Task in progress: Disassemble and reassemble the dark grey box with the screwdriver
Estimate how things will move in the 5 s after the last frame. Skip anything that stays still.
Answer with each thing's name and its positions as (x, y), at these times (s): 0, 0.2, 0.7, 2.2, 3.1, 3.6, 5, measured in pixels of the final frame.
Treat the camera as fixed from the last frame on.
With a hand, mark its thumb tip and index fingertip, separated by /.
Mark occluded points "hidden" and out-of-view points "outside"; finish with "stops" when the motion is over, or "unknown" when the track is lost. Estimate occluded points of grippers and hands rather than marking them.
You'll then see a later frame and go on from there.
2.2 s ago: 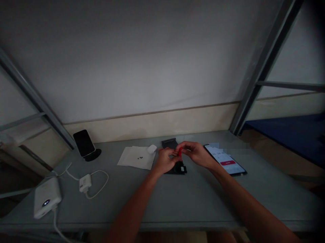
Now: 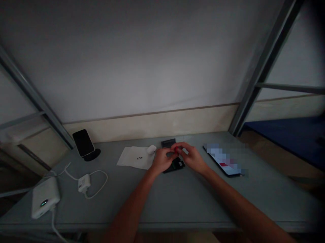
green circuit board: (176, 163) (176, 164) (176, 163) (172, 161) (174, 160) (172, 151) (176, 159)
left hand: (177, 155)/(178, 153) (177, 156)/(177, 153) (178, 156)/(176, 154) (167, 174)/(168, 156) (170, 174)/(169, 157) (168, 149)/(171, 154) (177, 158)/(180, 156)
right hand: (177, 150)/(172, 148) (176, 151)/(172, 151) (176, 151)/(171, 149) (180, 170)/(171, 153) (183, 164)/(177, 151) (177, 153)/(175, 140) (177, 149)/(175, 153)

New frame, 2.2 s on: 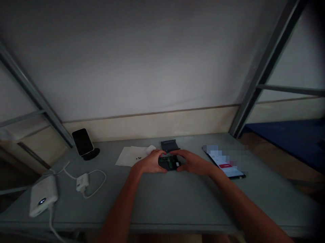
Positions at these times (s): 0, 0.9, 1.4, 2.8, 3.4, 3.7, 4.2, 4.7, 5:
green circuit board: (171, 162) (173, 160) (171, 152) (175, 160) (174, 160) (174, 159) (181, 148) (180, 149) (185, 147)
left hand: (166, 175)/(167, 157) (168, 174)/(168, 158) (167, 150)/(170, 154) (176, 159)/(179, 157) (176, 159)/(179, 157) (176, 158)/(178, 156) (149, 155)/(155, 155) (144, 161)/(151, 158) (143, 161)/(152, 157)
right hand: (179, 171)/(170, 154) (182, 165)/(176, 151) (175, 153)/(174, 141) (176, 150)/(174, 154) (175, 151)/(173, 150) (176, 152)/(173, 149) (186, 143)/(183, 142) (184, 144)/(182, 142) (188, 141)/(186, 140)

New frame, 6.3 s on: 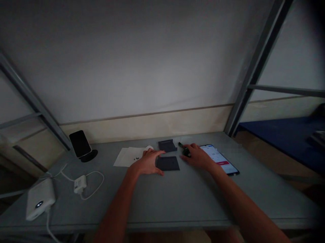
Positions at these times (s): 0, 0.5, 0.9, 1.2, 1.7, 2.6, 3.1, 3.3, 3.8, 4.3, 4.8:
green circuit board: (184, 150) (186, 145) (171, 162) (171, 161) (171, 159) (170, 162) stops
left hand: (164, 176)/(166, 153) (161, 174)/(163, 149) (162, 173)/(163, 149) (163, 172)/(164, 150) (163, 172)/(164, 150) (142, 160)/(144, 158) (144, 157)/(144, 159) (146, 153)/(145, 157) (166, 155)/(166, 155) (164, 155)/(165, 155) (163, 157)/(163, 155)
right hand: (183, 154)/(184, 144) (185, 151)/(187, 140) (177, 169)/(171, 152) (177, 168)/(170, 152) (177, 167)/(170, 152) (177, 171)/(169, 154) (177, 162)/(171, 147) (180, 150)/(174, 143) (177, 145)/(173, 141) (174, 146)/(173, 143) (171, 149)/(170, 146)

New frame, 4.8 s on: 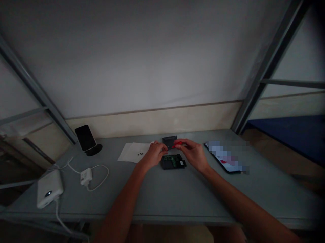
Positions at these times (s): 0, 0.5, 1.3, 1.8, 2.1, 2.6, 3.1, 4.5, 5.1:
small red screwdriver: (176, 144) (170, 144) (167, 144) (167, 145) (166, 145) (166, 145) (165, 147) (167, 143) (168, 143)
left hand: (167, 153)/(167, 152) (166, 153)/(168, 154) (165, 157)/(167, 161) (163, 154)/(166, 159) (160, 158)/(166, 158) (167, 152)/(170, 150) (168, 151)/(171, 151) (150, 156)/(152, 157) (148, 157)/(150, 157)
right hand: (176, 146)/(175, 143) (171, 145)/(166, 141) (168, 144)/(163, 140) (168, 146)/(161, 143) (167, 147)/(161, 145) (163, 147)/(164, 146) (165, 145)/(164, 144) stops

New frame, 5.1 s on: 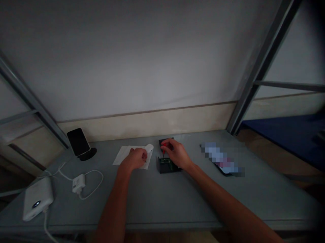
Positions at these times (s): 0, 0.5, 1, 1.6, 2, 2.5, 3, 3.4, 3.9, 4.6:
small red screwdriver: (165, 146) (165, 146) (164, 146) (165, 146) (164, 146) (163, 146) (164, 148) (164, 147) (171, 144) (171, 142)
left hand: (144, 161)/(146, 161) (143, 164)/(147, 163) (152, 155)/(153, 158) (161, 158)/(161, 161) (162, 155)/(163, 157) (162, 166)/(161, 169) (162, 157)/(164, 160) (164, 153)/(162, 153) (163, 154)/(163, 154) (164, 151)/(162, 152)
right hand: (162, 147)/(162, 146) (162, 147)/(162, 146) (161, 148)/(161, 147) (161, 149)/(162, 147) (161, 149)/(162, 147) (163, 148)/(160, 147) (165, 149)/(160, 147) (165, 149)/(159, 144) (170, 140)/(169, 136) (171, 140)/(170, 138)

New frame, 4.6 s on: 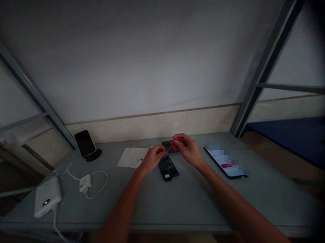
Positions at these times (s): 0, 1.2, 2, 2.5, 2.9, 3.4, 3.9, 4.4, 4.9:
small red screwdriver: (175, 143) (172, 154) (169, 159) stops
left hand: (167, 152)/(166, 154) (164, 172)/(171, 173) (166, 172)/(166, 177) (174, 170)/(170, 169) (172, 169)/(170, 168) (172, 168)/(170, 166) (172, 169)/(171, 164) stops
right hand: (174, 141)/(174, 139) (168, 158)/(168, 159) (169, 162)/(165, 165) (169, 160)/(162, 162) (168, 159)/(163, 160) (167, 160)/(166, 160) stops

